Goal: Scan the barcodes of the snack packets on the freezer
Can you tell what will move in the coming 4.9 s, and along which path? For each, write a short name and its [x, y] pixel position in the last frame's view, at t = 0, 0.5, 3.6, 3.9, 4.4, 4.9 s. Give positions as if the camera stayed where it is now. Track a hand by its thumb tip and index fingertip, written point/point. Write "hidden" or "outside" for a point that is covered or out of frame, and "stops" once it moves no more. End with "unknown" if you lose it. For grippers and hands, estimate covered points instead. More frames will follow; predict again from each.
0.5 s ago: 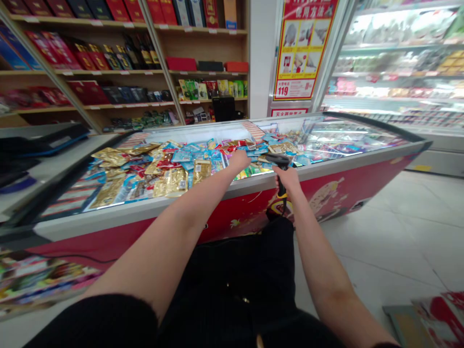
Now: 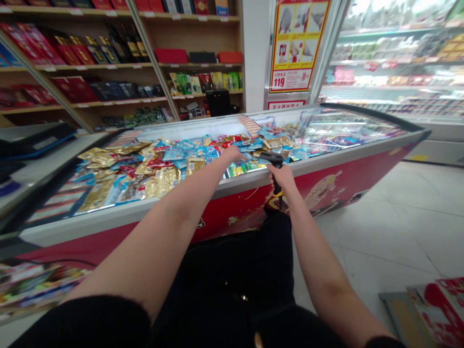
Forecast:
black and yellow barcode scanner: [275, 163] [263, 160] [223, 161] [237, 159] [278, 159] [299, 162]
left hand: [248, 162]/[240, 155] [236, 160]/[234, 152] [153, 157]/[141, 153] [177, 144]/[169, 137] [247, 150]/[249, 149] [289, 160]/[281, 154]
right hand: [267, 165]/[271, 171] [256, 163]/[260, 167] [218, 167]/[223, 172] [231, 166]/[236, 170] [269, 162]/[273, 165] [291, 166]/[292, 169]

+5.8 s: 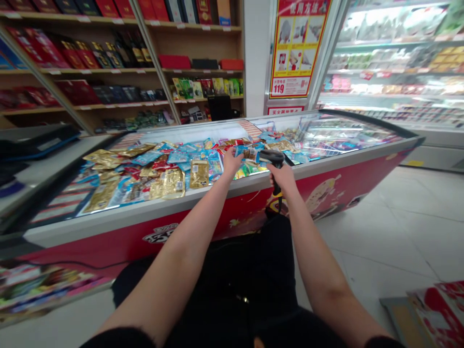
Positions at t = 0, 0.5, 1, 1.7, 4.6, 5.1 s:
black and yellow barcode scanner: [275, 161] [249, 163] [246, 163] [240, 163] [279, 162] [273, 161]
right hand: [267, 165]/[271, 169] [242, 167]/[246, 175] [240, 166]/[244, 173] [234, 167]/[238, 173] [272, 166]/[274, 170] [265, 166]/[269, 169]

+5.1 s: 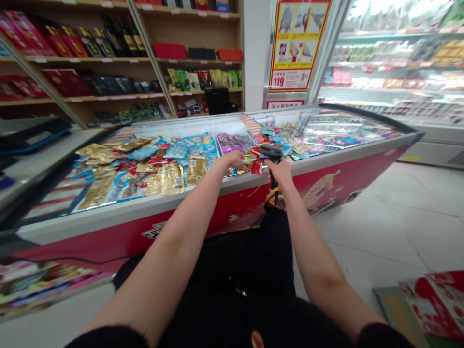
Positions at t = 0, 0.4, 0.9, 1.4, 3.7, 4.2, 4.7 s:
black and yellow barcode scanner: [273, 157] [270, 157] [270, 156] [267, 154] [259, 150] [263, 153] [270, 157]
red and gold snack packet: [253, 162] [250, 162] [248, 158] [247, 151] [233, 149] [218, 160] [215, 157]
left hand: [247, 171]/[245, 164] [246, 172]/[241, 165] [248, 159]/[242, 153] [244, 140]/[241, 140] [233, 138]/[231, 138] [218, 154]/[215, 150] [244, 156]/[240, 157]
right hand: [265, 161]/[268, 165] [262, 160]/[266, 165] [262, 161]/[266, 164] [260, 159]/[264, 162] [252, 157]/[256, 161] [256, 158]/[260, 162] [263, 163]/[268, 166]

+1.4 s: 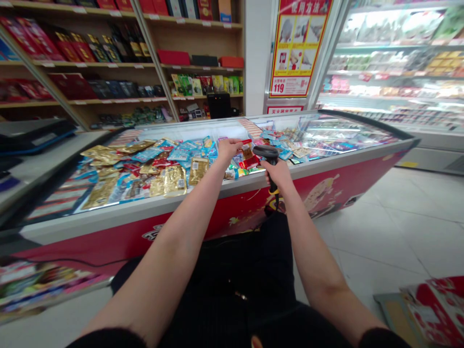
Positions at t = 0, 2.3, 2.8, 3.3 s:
red and gold snack packet: [248, 155] [235, 152] [219, 163] [217, 160]
left hand: [245, 144]/[242, 144] [235, 141]/[233, 142] [219, 157]/[216, 153] [245, 160]/[241, 160]

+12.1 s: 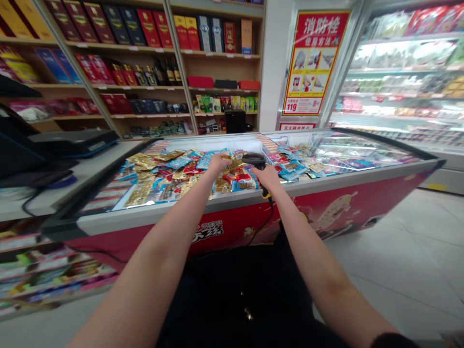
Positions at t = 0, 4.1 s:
black and yellow barcode scanner: [257, 163] [286, 166]
left hand: [231, 163]/[229, 157] [262, 158]/[258, 158]
right hand: [251, 168]/[256, 175] [279, 170]/[283, 174]

